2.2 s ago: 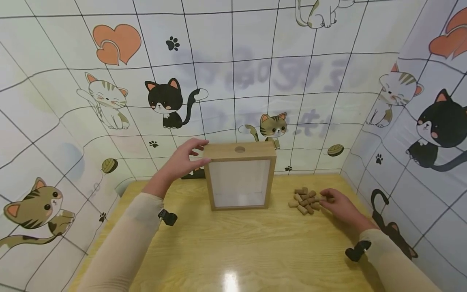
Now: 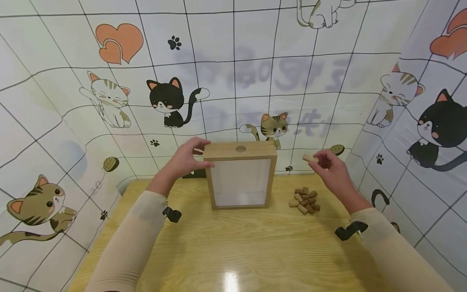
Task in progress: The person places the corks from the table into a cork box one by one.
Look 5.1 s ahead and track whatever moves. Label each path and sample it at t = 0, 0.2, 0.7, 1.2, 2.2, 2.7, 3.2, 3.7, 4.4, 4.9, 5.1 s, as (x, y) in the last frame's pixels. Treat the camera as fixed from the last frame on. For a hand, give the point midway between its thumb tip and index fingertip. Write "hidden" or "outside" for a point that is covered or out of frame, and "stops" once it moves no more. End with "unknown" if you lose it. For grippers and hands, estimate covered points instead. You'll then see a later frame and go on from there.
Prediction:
wine cork: (310, 158) (302, 151) (280, 136) (251, 142) (239, 148) (237, 149) (221, 192) stops
right hand: (315, 161) (308, 153) (287, 137) (258, 137) (244, 143) (244, 144) (255, 139) (299, 159) (320, 196) (321, 205) (322, 205)

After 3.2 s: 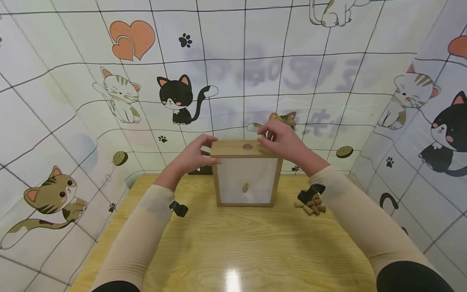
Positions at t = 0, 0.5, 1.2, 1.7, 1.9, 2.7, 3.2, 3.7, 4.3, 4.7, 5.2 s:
wine cork: (321, 208) (321, 208) (321, 208) (321, 208) (321, 208) (322, 207) (323, 192) (311, 170) (300, 146) (280, 139) (259, 139)
right hand: (262, 138) (306, 160) (327, 197) (328, 206) (328, 207) (327, 209) (329, 193) (318, 170) (305, 145) (287, 137) (264, 136)

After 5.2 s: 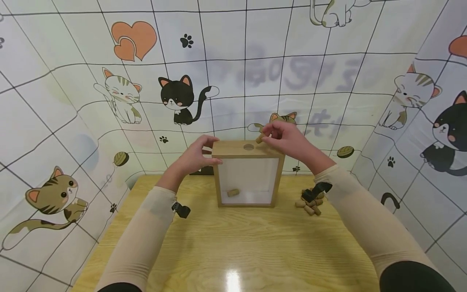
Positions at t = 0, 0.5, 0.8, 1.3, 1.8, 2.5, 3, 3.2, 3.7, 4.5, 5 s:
wine cork: (260, 139) (249, 144) (249, 145) (248, 147) (253, 190) stops
wine cork: (309, 210) (309, 210) (309, 210) (309, 210) (309, 210) (309, 210) (309, 210) (308, 210) (308, 210) (307, 203) (305, 189)
right hand: (266, 137) (252, 142) (253, 143) (252, 144) (272, 138) (305, 191) (311, 208) (310, 208) (309, 211) (311, 203) (307, 190)

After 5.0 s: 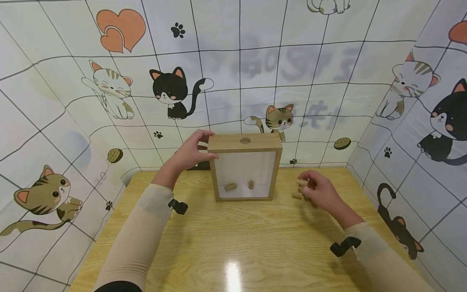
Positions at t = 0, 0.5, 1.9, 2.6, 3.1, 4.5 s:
wine cork: (302, 182) (296, 160) (254, 137) (244, 139) (244, 141) (253, 192)
right hand: (305, 183) (296, 159) (259, 136) (247, 136) (247, 139) (314, 175)

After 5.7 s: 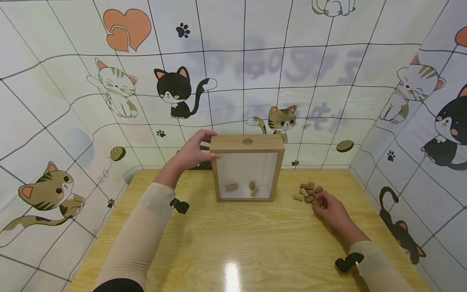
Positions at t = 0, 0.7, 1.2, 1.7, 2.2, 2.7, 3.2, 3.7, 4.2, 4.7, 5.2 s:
wine cork: (315, 204) (315, 197) (313, 178) (306, 159) (298, 147) (282, 137) (265, 135) (256, 134) (249, 136) (249, 139) (247, 142)
right hand: (317, 203) (317, 195) (313, 176) (306, 158) (299, 147) (284, 138) (268, 136) (259, 133) (253, 133) (252, 135) (251, 137)

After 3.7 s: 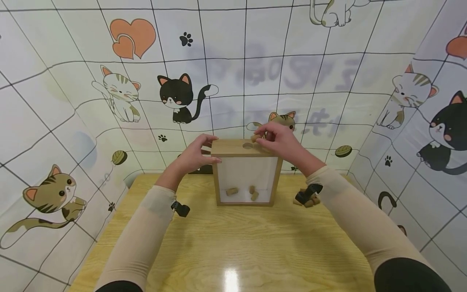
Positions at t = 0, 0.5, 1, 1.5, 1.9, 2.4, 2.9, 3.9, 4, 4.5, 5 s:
wine cork: (256, 138) (250, 140) (249, 143) (247, 146) (244, 195) stops
right hand: (259, 137) (253, 137) (252, 139) (251, 141) (253, 142) (285, 139) (308, 161) (303, 199) stops

